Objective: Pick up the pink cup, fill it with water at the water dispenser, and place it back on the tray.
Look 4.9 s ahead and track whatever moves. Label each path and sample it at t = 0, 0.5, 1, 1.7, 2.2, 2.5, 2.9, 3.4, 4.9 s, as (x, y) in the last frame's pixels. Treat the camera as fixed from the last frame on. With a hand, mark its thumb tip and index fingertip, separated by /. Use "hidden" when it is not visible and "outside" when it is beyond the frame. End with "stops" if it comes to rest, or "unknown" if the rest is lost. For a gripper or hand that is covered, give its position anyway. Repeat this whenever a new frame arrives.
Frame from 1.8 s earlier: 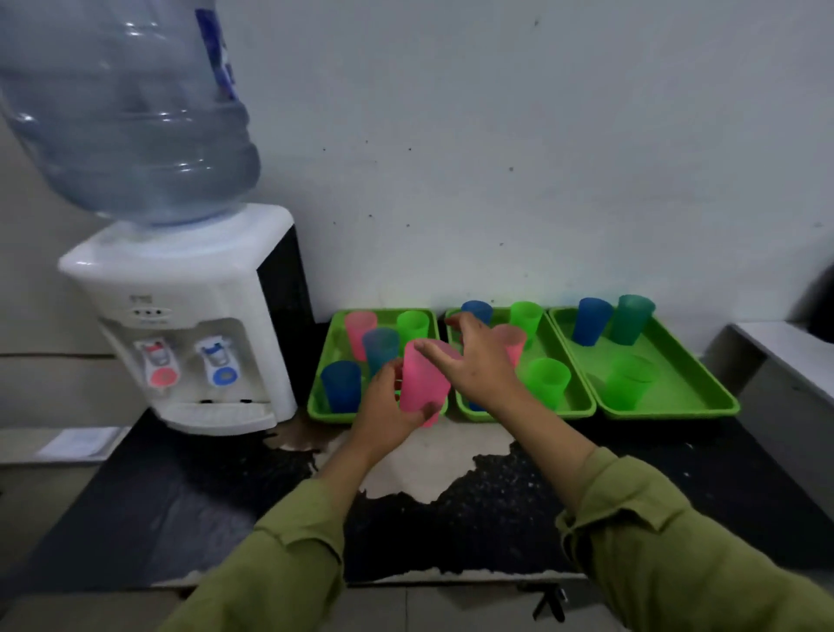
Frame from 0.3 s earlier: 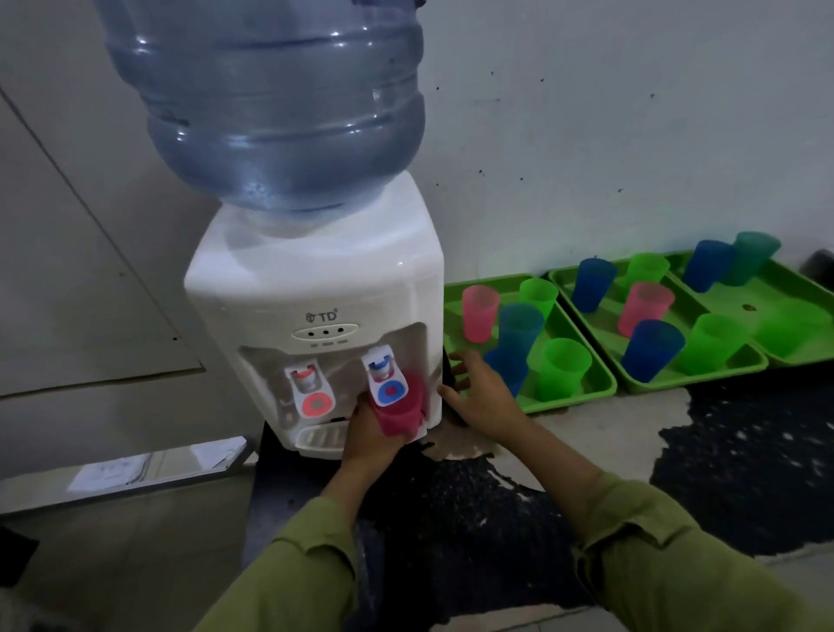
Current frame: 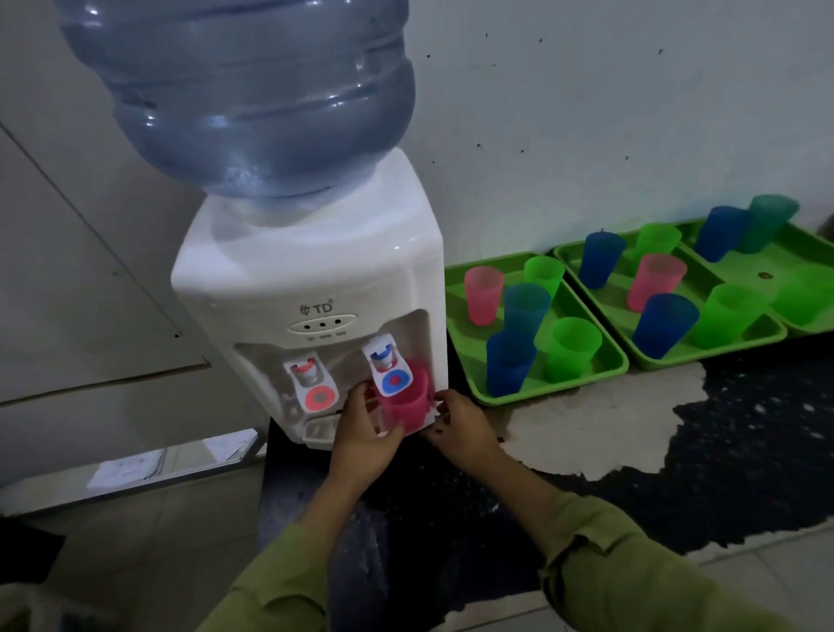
left hand: (402, 422)/(378, 386) (375, 378)/(367, 384) (365, 370)/(376, 382) (339, 283)/(325, 256) (345, 281)/(328, 245) (346, 279)/(327, 243) (346, 278)/(327, 242) (347, 276)/(328, 241) (357, 365)/(360, 376)
right hand: (421, 430)/(432, 399) (380, 410)/(421, 390) (381, 415)/(418, 389) (382, 418)/(420, 392) (383, 417)/(419, 390) stops

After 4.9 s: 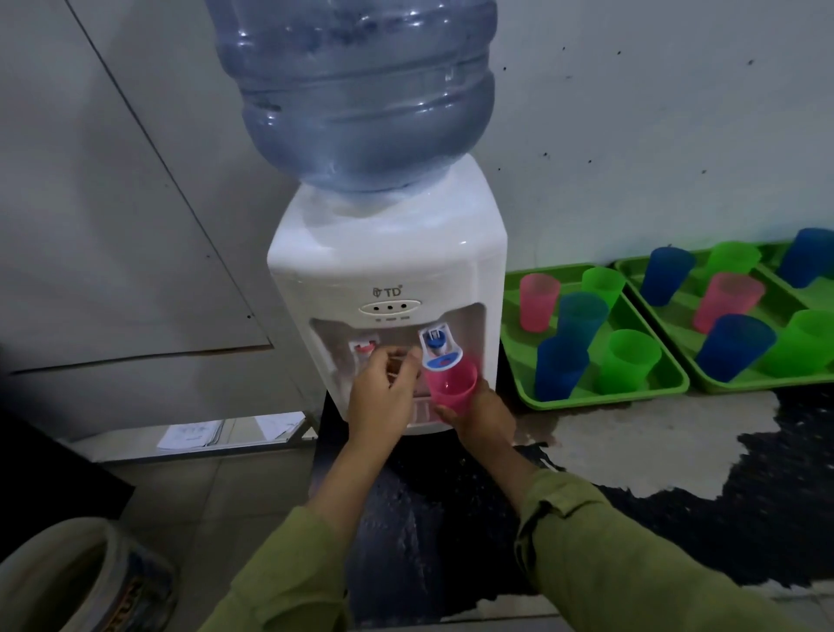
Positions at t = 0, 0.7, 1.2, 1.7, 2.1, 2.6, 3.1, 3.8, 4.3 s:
pink plastic cup: (452, 384) (455, 390) (456, 395) (454, 393) (461, 410) (621, 447) outside outside outside
blue and white tap lever: (440, 349) (441, 354) (445, 366) (442, 358) stops
left hand: (416, 348)/(418, 359) (422, 362)/(427, 373) (434, 373)/(431, 382) (424, 369)/(425, 372) (428, 398)/(427, 396) (561, 456)/(551, 447) (785, 437)/(763, 413) outside/(802, 370) outside/(796, 371)
right hand: (434, 408)/(468, 379) (435, 409)/(469, 380) (435, 407)/(470, 381) (435, 411)/(470, 381) (452, 429)/(483, 411) (619, 481)/(640, 449) outside outside outside

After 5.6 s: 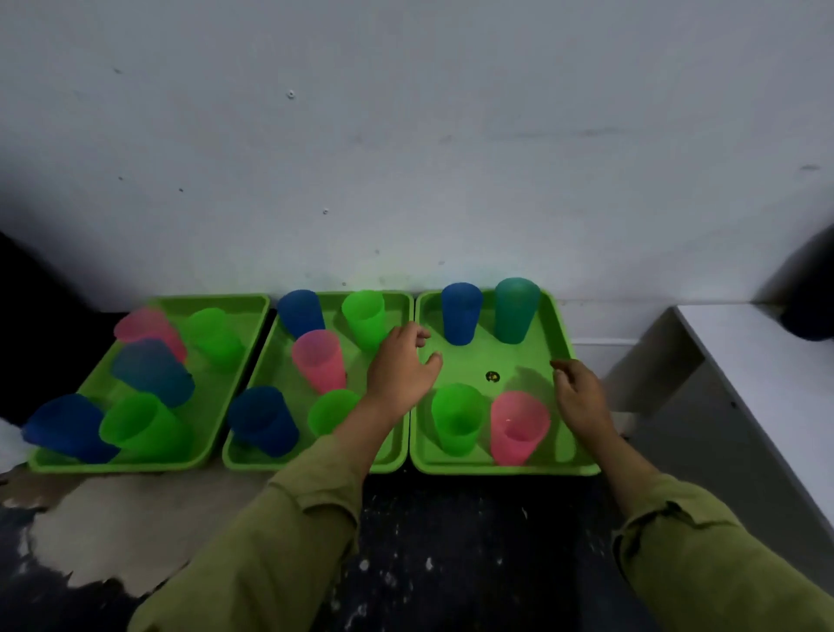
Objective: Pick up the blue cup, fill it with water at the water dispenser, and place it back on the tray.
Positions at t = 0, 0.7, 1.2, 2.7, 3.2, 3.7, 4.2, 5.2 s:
blue plastic cup: (460, 313) (463, 309) (449, 304) outside outside outside outside outside
left hand: (439, 352)/(427, 333) (473, 316)/(448, 285) (466, 312)/(434, 282) outside outside outside outside outside
right hand: (557, 375)/(553, 365) (536, 367)/(561, 330) (533, 349)/(552, 326) (73, 468)/(109, 429) outside outside outside outside

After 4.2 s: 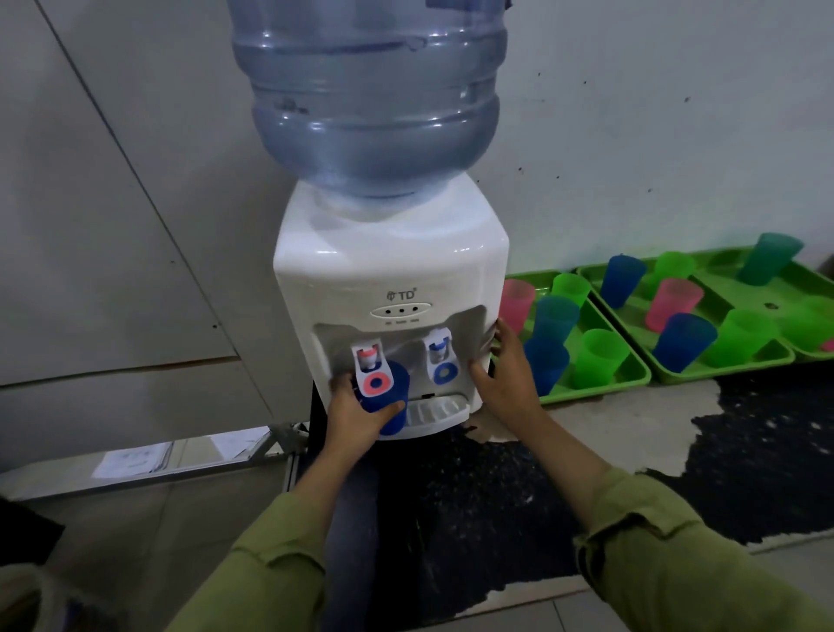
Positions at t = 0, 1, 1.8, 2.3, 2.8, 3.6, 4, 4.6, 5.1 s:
blue plastic cup: (387, 399) (370, 408) (376, 399) (376, 402) (377, 397) (378, 400) (377, 400) (378, 400) (381, 405)
left hand: (402, 404)/(368, 377) (384, 414)/(359, 377) (387, 419)/(356, 379) (361, 402)/(339, 379) (336, 353)/(308, 339) (335, 355)/(311, 346) (332, 361)/(313, 341) (364, 351)/(352, 356) (369, 377)/(351, 368)
right hand: (466, 356)/(487, 324) (389, 382)/(399, 398) (404, 369)/(400, 390) (395, 433)/(410, 409) (364, 424)/(391, 376) stops

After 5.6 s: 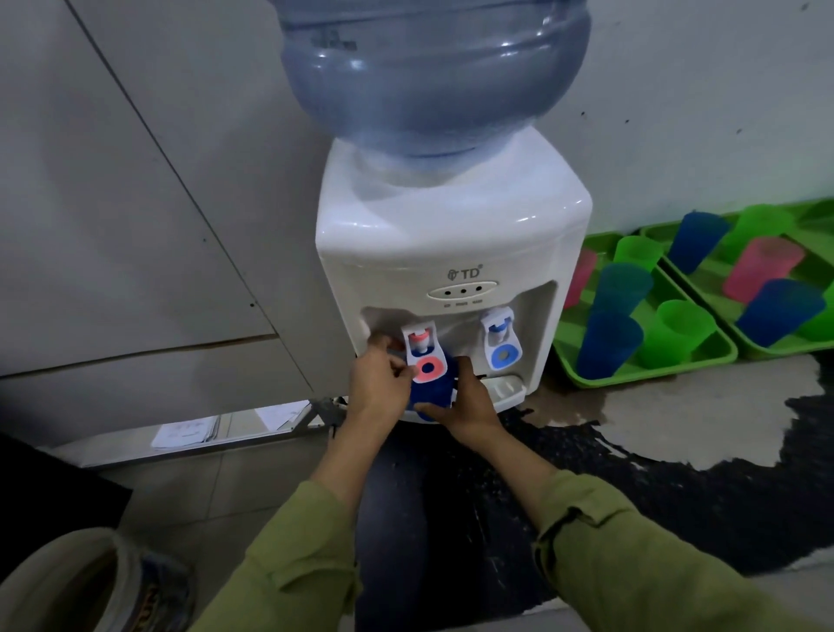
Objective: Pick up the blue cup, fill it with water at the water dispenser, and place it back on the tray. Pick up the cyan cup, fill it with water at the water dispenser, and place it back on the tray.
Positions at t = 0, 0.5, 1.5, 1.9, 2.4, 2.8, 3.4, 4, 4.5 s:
blue plastic cup: (433, 388) (450, 395) outside outside outside outside (828, 216) stops
left hand: (412, 367)/(402, 354) (411, 386)/(404, 376) (806, 402)/(777, 390) outside outside outside/(826, 246) outside/(821, 250) stops
right hand: (416, 406)/(443, 365) (433, 420)/(459, 379) outside outside outside outside outside outside outside

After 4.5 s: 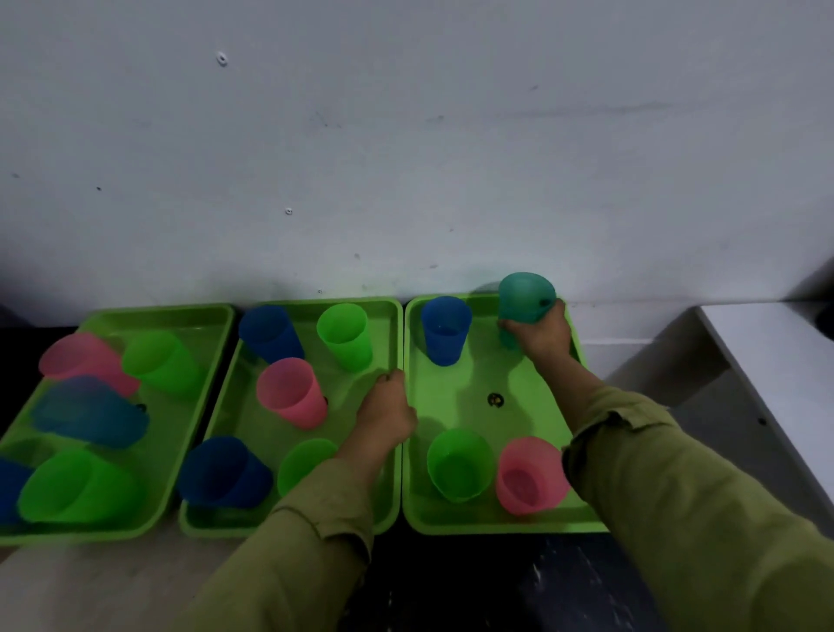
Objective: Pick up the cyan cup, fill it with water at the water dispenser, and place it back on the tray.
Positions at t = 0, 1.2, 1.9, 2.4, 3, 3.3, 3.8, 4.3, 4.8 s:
cyan plastic cup: (525, 306) (196, 383) outside outside outside outside outside outside outside
left hand: (411, 407)/(402, 376) (66, 471)/(70, 430) outside outside outside outside outside outside outside
right hand: (499, 321)/(541, 303) (69, 443)/(160, 396) outside outside outside outside outside outside outside

